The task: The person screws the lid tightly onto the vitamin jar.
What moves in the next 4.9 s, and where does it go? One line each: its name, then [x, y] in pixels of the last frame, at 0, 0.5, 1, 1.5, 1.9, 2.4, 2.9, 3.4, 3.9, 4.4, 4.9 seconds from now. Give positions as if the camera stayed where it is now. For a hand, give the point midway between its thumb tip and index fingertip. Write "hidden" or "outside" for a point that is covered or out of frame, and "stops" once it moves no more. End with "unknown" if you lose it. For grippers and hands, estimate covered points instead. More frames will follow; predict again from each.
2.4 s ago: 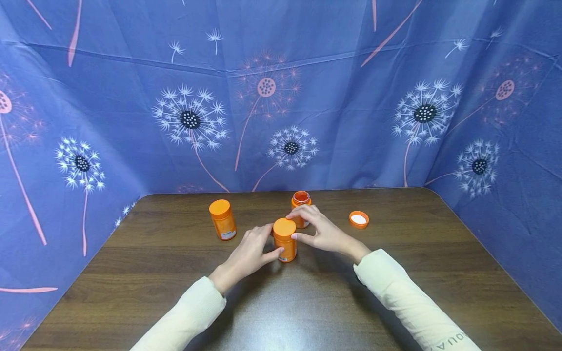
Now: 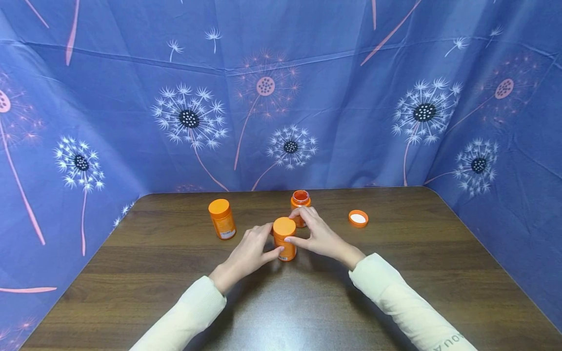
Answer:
orange vitamin jar: [285, 248] [286, 248] [286, 247] [286, 247] [286, 246] [286, 246] [286, 246] [286, 246] [284, 244] [276, 237] [268, 229]
orange jar lid: [284, 227] [284, 227] [284, 227] [284, 226] [285, 225] [285, 225] [285, 225] [284, 226] [282, 223] [274, 218] [265, 212]
left hand: [286, 239] [286, 239] [286, 238] [286, 238] [286, 238] [287, 238] [286, 240] [286, 240] [283, 238] [276, 233] [268, 227]
right hand: [293, 231] [293, 230] [293, 229] [293, 228] [293, 229] [293, 229] [292, 230] [292, 229] [293, 227] [305, 222] [325, 216]

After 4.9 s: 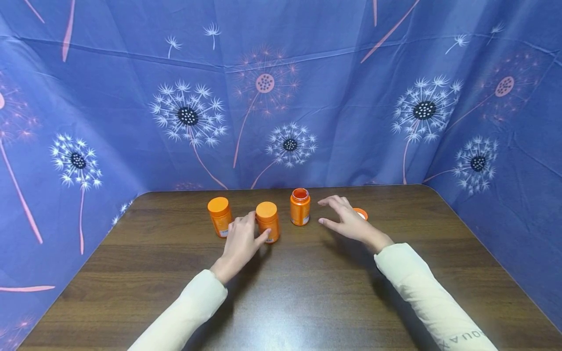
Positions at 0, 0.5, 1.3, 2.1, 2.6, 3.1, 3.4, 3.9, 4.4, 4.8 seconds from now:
orange vitamin jar: [269, 228] [260, 224] [258, 222] [253, 220] stops
orange jar lid: [266, 211] [259, 207] [255, 204] stops
orange jar lid: [361, 214] [361, 214] [356, 216] [356, 216] [354, 216] [348, 215] [344, 213] [341, 213] [338, 213] [337, 213]
left hand: [268, 226] [260, 220] [255, 219] [258, 204] [272, 198] [288, 200] [296, 200] [301, 199] stops
right hand: [325, 214] [344, 214] [357, 215] [362, 216] [363, 217] [357, 216] [352, 214] [347, 214] [343, 213] [342, 213]

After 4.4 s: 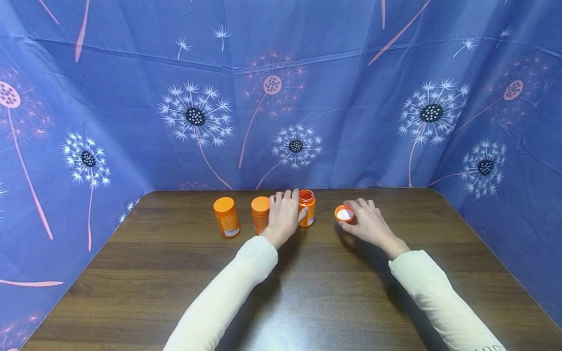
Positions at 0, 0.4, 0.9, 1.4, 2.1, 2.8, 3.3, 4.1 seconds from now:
orange vitamin jar: [306, 209] [307, 208] [306, 209] [307, 211] [305, 218] [303, 225] [301, 229] [297, 235]
orange jar lid: [344, 214] [343, 214] [342, 213] [341, 212] [339, 210] [334, 211] [331, 213] [324, 218]
left hand: [308, 199] [308, 201] [309, 200] [309, 203] [309, 211] [307, 218] [304, 221] [300, 228]
right hand: [349, 215] [347, 215] [346, 214] [344, 213] [344, 212] [338, 213] [336, 216] [328, 221]

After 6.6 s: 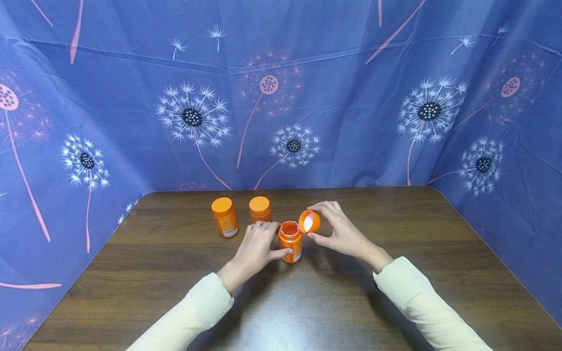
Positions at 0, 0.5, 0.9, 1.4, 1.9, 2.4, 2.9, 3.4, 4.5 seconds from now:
orange jar lid: [309, 221] [308, 221] [305, 220] [300, 221] [294, 224] [291, 225] [290, 227] hidden [291, 227]
right hand: [313, 226] [311, 225] [309, 224] [306, 223] [299, 227] [296, 230] [295, 232] unknown

